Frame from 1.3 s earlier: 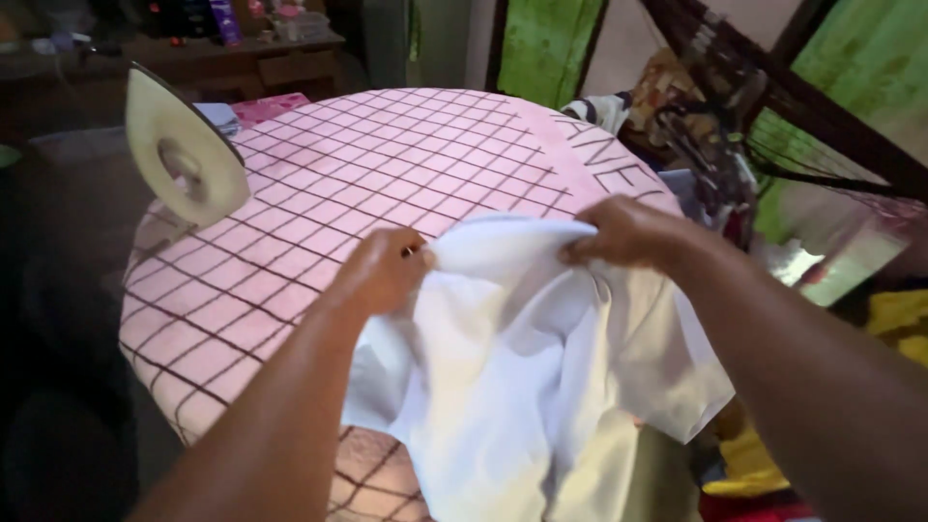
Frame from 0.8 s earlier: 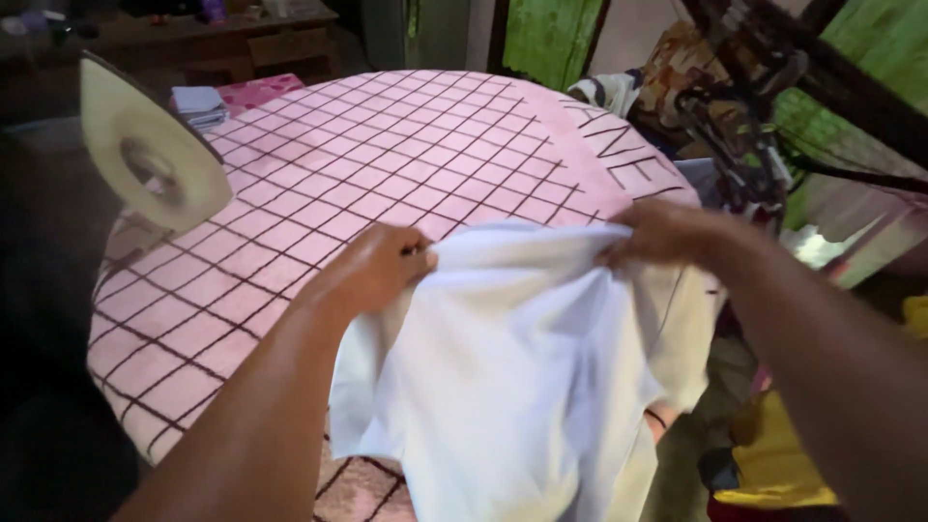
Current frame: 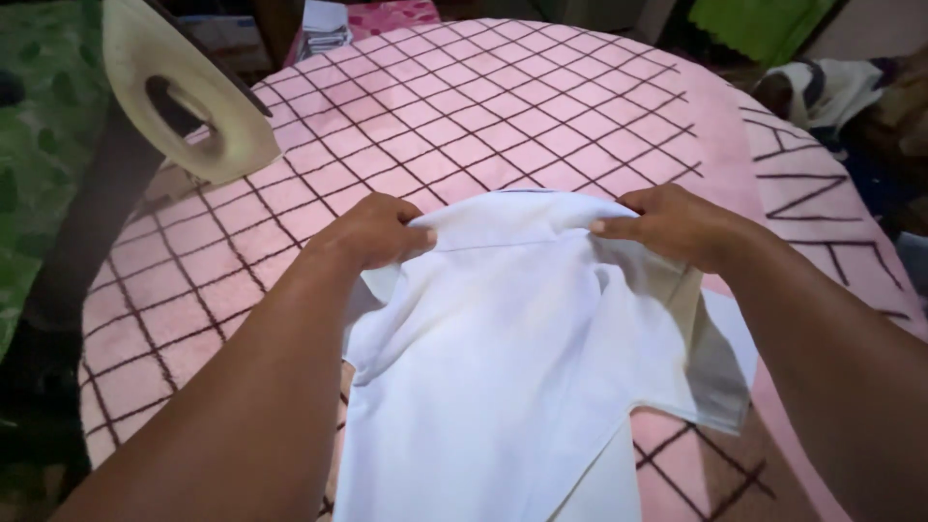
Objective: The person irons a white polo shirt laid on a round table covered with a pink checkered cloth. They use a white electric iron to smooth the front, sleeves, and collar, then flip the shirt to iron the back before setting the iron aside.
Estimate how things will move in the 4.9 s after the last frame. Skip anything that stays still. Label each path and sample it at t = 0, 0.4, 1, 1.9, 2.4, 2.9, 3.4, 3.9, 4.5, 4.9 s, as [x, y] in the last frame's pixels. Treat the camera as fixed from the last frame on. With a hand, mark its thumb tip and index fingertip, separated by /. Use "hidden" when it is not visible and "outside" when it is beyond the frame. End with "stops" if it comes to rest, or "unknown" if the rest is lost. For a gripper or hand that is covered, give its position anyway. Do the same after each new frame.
white polo shirt: [500, 391] [491, 326] [477, 336] [525, 373] [524, 360] [546, 350] [549, 342] [555, 333] [543, 347] [527, 333]
left hand: [430, 237]/[421, 233] [412, 144]/[404, 136] [395, 296]/[343, 264] [366, 470]/[346, 421] outside/[607, 475] [741, 367]/[711, 313] [709, 312]/[689, 248] [705, 334]/[689, 274] [353, 262]/[325, 262] [342, 238]/[316, 236]
right hand: [598, 235]/[604, 233] [586, 140]/[600, 126] [544, 305]/[557, 309] [781, 469]/[775, 461] [739, 444]/[763, 454] [728, 286]/[740, 316] [787, 242]/[785, 247] [746, 261]/[754, 241] [449, 309]/[456, 280] [340, 313]/[364, 278]

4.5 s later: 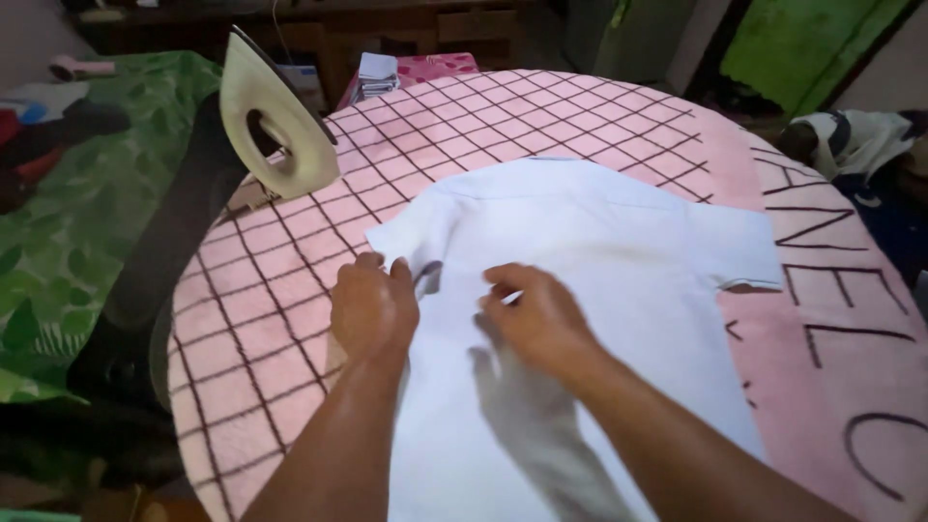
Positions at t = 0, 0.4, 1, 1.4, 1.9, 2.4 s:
white polo shirt: [566, 341] [552, 328] [545, 316] [541, 316] [553, 333] [553, 370]
left hand: [406, 260]/[381, 260] [394, 244]/[371, 242] [366, 222]/[341, 192] [462, 310]/[467, 270] [540, 453]/[551, 396] outside
right hand: [485, 304]/[491, 281] [393, 302]/[413, 276] [401, 299]/[421, 285] [467, 344]/[498, 308] [646, 440]/[672, 408] outside/[828, 508]

